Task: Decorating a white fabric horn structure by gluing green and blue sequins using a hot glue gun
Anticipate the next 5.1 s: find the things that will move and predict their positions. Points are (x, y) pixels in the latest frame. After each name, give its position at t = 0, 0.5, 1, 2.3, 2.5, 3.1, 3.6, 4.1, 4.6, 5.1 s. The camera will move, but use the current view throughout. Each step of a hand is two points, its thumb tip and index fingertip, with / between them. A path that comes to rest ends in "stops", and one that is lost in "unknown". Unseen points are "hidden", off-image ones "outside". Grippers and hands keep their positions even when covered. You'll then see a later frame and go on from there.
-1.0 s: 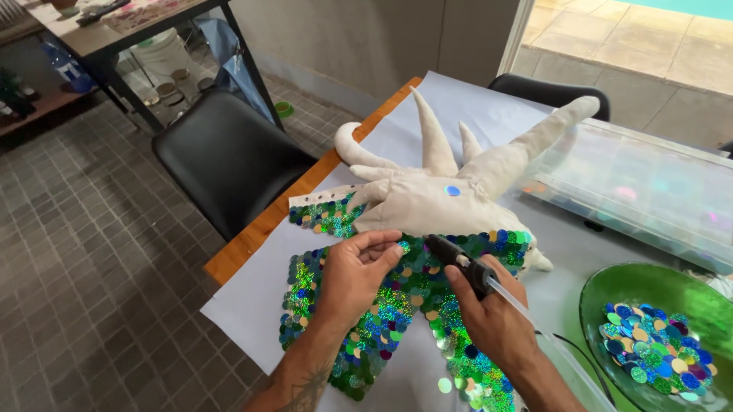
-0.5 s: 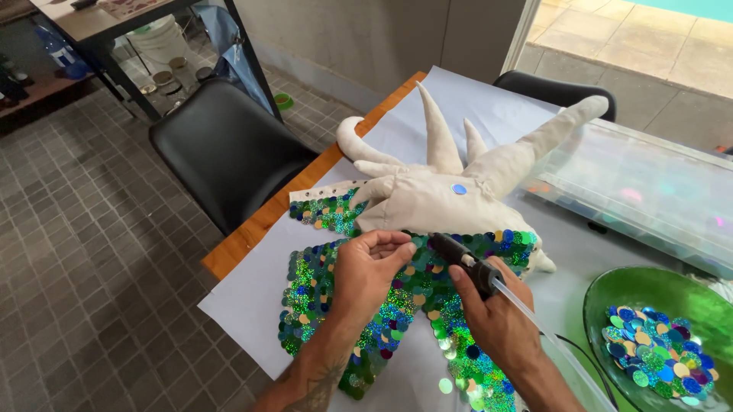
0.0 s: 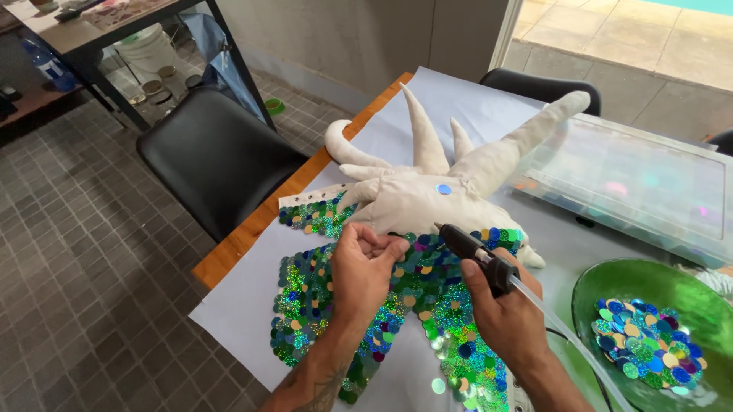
black hot glue gun: (476, 255) (481, 254) (483, 254) (562, 255) (563, 255) (576, 253) (576, 255) (564, 255) (551, 255) (550, 257)
blue sequin: (443, 189) (443, 189) (443, 189) (443, 189) (443, 189) (443, 189) (447, 188) (437, 192) (427, 209) (427, 209)
left hand: (407, 244)/(380, 242) (405, 245)/(379, 246) (413, 236)/(384, 240) (418, 245)/(408, 166) (416, 241)/(411, 162) (428, 205)/(433, 182) (444, 182)/(445, 187) (434, 185)/(453, 188) (437, 177)/(441, 181) (447, 181)/(453, 180)
right hand: (468, 262)/(482, 288) (472, 263)/(485, 285) (476, 263)/(489, 287) (562, 272)/(544, 238) (560, 272)/(544, 238) (574, 271)/(541, 251) (575, 270)/(548, 241) (562, 269)/(545, 239) (549, 269)/(537, 240) (548, 267)/(531, 239)

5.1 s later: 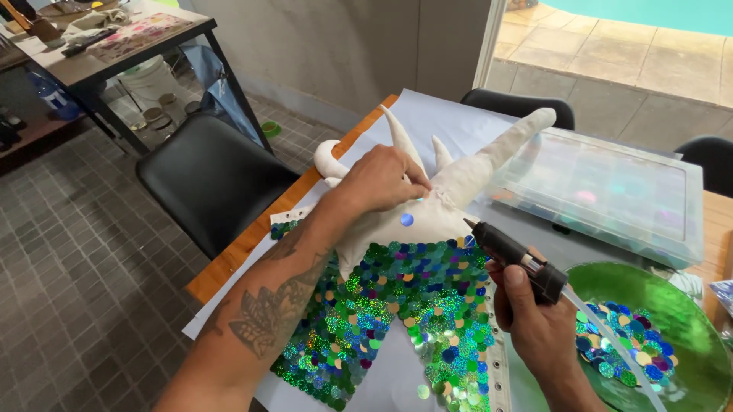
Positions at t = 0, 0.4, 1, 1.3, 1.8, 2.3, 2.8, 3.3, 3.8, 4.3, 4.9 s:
black hot glue gun: (517, 259) (460, 273) (424, 266) (423, 266) (434, 265) (441, 265) (466, 261) (504, 256) (522, 255) (528, 256) (508, 262)
green-gold sequin: hidden hidden (366, 249) (367, 250) (378, 244) stops
left hand: (422, 192)/(429, 191) (389, 200)/(397, 199) (369, 257)/(368, 252) (368, 253)/(372, 245) (374, 245)/(353, 249) (383, 245)/(355, 249) (381, 250)/(359, 255) (382, 241)/(356, 178) (384, 239)/(358, 178) (403, 219)/(401, 212) (371, 210)/(368, 208)
right hand: (513, 267)/(500, 243) (450, 283)/(454, 296) (414, 272)/(437, 297) (415, 272)/(439, 295) (425, 270)/(449, 294) (433, 272)/(455, 295) (454, 272)/(457, 285) (491, 265)/(479, 264) (512, 265)/(501, 250) (517, 266)/(505, 245) (500, 269)/(488, 259)

